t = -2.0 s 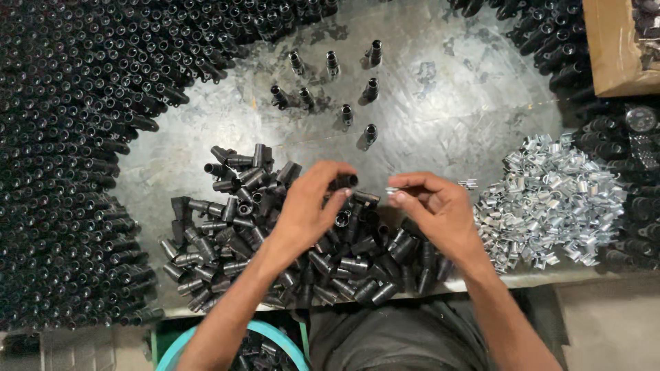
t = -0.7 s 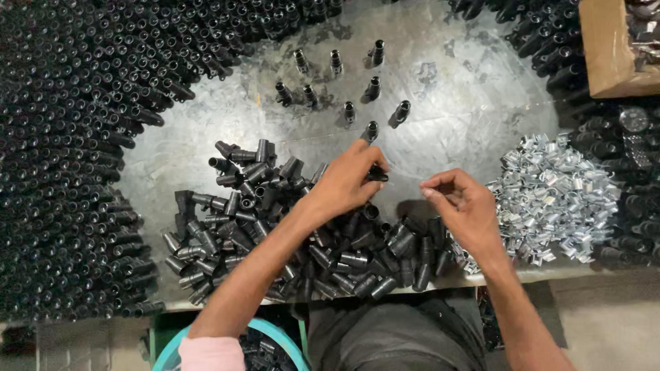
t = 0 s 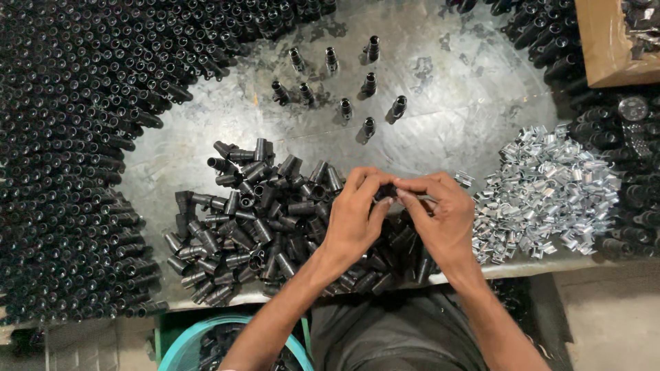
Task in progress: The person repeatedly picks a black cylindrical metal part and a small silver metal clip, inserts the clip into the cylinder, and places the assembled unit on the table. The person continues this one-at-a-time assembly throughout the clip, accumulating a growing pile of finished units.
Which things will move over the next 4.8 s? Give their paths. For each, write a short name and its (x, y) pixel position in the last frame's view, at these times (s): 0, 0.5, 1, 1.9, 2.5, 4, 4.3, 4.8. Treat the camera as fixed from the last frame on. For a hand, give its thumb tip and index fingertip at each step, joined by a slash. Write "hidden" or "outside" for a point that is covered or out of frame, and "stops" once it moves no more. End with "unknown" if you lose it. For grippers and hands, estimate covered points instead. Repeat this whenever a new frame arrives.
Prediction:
black cylindrical part: (386, 192) (400, 66) (389, 69) stops
black cylindrical part: hidden hidden hidden (410, 177) (403, 153) stops
black cylindrical part: hidden hidden hidden hidden (329, 164) (328, 124) stops
black cylindrical part: hidden hidden hidden hidden hidden (325, 177) (364, 200) (361, 173)
small silver clip: hidden (453, 180) (444, 178) (411, 177) hidden hidden hidden hidden
small silver clip: hidden hidden hidden hidden hidden (459, 180) (379, 200) (364, 172)
left hand: (387, 201)/(390, 177) (399, 74)/(402, 59) (346, 180)/(332, 166) (405, 189)/(405, 171) (339, 168)/(334, 151) (334, 188)/(324, 171) (368, 212)/(358, 190) (367, 181)/(359, 162)
right hand: (403, 194)/(400, 179) (456, 181)/(458, 175) (448, 181)/(443, 170) (451, 187)/(447, 168) (431, 187)/(432, 177) (460, 179)/(452, 171) (387, 202)/(381, 190) (432, 196)/(436, 169)

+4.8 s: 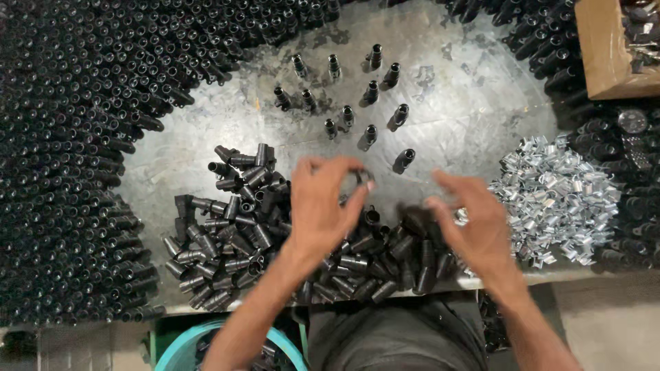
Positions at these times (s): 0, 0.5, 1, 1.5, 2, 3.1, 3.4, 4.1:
black cylindrical part: (362, 179) (314, 55) stops
black cylindrical part: hidden hidden (294, 167) (378, 221) (382, 221) (429, 122) (424, 125) (424, 125)
small silver clip: hidden hidden (448, 188) (418, 205) (398, 223) hidden hidden hidden
small silver clip: hidden hidden hidden hidden hidden hidden (419, 203) (391, 214)
left hand: (368, 188)/(360, 169) (297, 75)/(279, 56) (304, 176)/(304, 152) (381, 230)/(381, 207) (383, 231)/(383, 208) (412, 159)/(415, 137) (377, 216)/(376, 196) (388, 223)/(383, 204)
right hand: (432, 204)/(436, 177) (481, 179)/(485, 172) (446, 193)/(454, 182) (429, 208)/(420, 196) (402, 223)/(402, 207) (436, 203)/(439, 193) (423, 204)/(418, 193) (405, 224)/(397, 203)

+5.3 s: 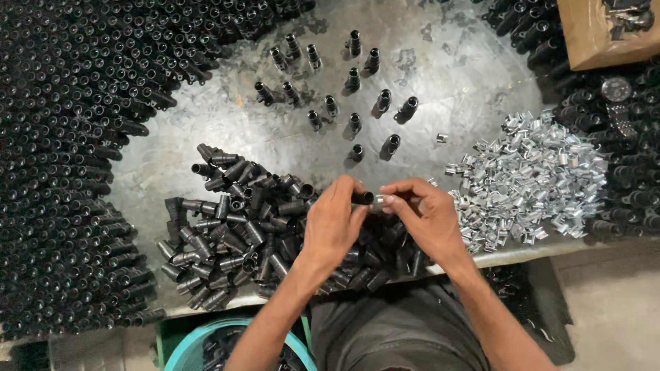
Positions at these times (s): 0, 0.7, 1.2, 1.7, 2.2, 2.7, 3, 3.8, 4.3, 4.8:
black cylindrical part: (363, 198) (339, 157) (334, 141) stops
black cylindrical part: hidden hidden hidden (344, 204) (327, 203) (309, 122) stops
black cylindrical part: hidden hidden hidden hidden hidden hidden (228, 156) (296, 182) (272, 141) (272, 141)
black cylindrical part: hidden hidden hidden hidden hidden hidden (136, 154) (136, 154) (140, 129) (289, 208)
small silver clip: (379, 199) (339, 155) hidden hidden hidden hidden hidden hidden hidden hidden
small silver clip: (441, 138) (441, 138) (423, 153) (357, 204) hidden hidden hidden hidden hidden hidden
small silver clip: hidden hidden hidden hidden hidden (427, 180) (412, 185) (306, 181) hidden hidden
left hand: (366, 210)/(358, 189) (343, 170)/(331, 157) (314, 190)/(307, 173) (347, 217)/(346, 192) (333, 209)/(321, 195) (226, 145)/(234, 134) (218, 153)/(227, 146) (305, 190)/(296, 172) (152, 139)/(135, 136) (293, 214)/(296, 197)
right hand: (390, 198)/(384, 189) (432, 146)/(431, 126) (429, 150)/(419, 148) (367, 202)/(361, 192) (392, 206)/(381, 189) (428, 185)/(425, 173) (414, 189)/(409, 177) (405, 183)/(397, 164) (447, 175)/(452, 168) (358, 210)/(350, 201)

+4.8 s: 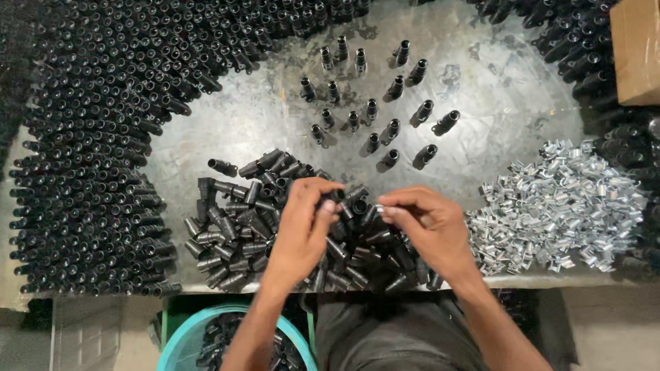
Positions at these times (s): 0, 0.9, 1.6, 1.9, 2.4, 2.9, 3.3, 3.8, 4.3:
black cylindrical part: (332, 198) (290, 102) stops
black cylindrical part: (223, 167) (223, 167) (316, 194) (372, 210) (357, 204) (288, 77) (288, 77) (288, 77) hidden
black cylindrical part: hidden hidden hidden hidden hidden hidden (280, 157) (356, 212) (302, 48)
small silver clip: hidden hidden (489, 178) (407, 210) hidden hidden hidden hidden hidden
small silver clip: hidden hidden hidden hidden hidden hidden (456, 191) (368, 210) hidden
left hand: (328, 207)/(333, 191) (290, 107)/(272, 90) (319, 207)/(318, 185) (374, 221)/(382, 197) (364, 208)/(361, 186) (276, 99)/(270, 89) (289, 165)/(277, 152) (362, 223)/(360, 197) (308, 52)/(301, 38)
right hand: (391, 211)/(384, 202) (483, 190)/(491, 181) (491, 187)/(492, 171) (411, 211)/(408, 198) (412, 209)/(408, 183) (493, 175)/(500, 166) (458, 188)/(466, 179) (378, 216)/(373, 204) (465, 190)/(476, 179)

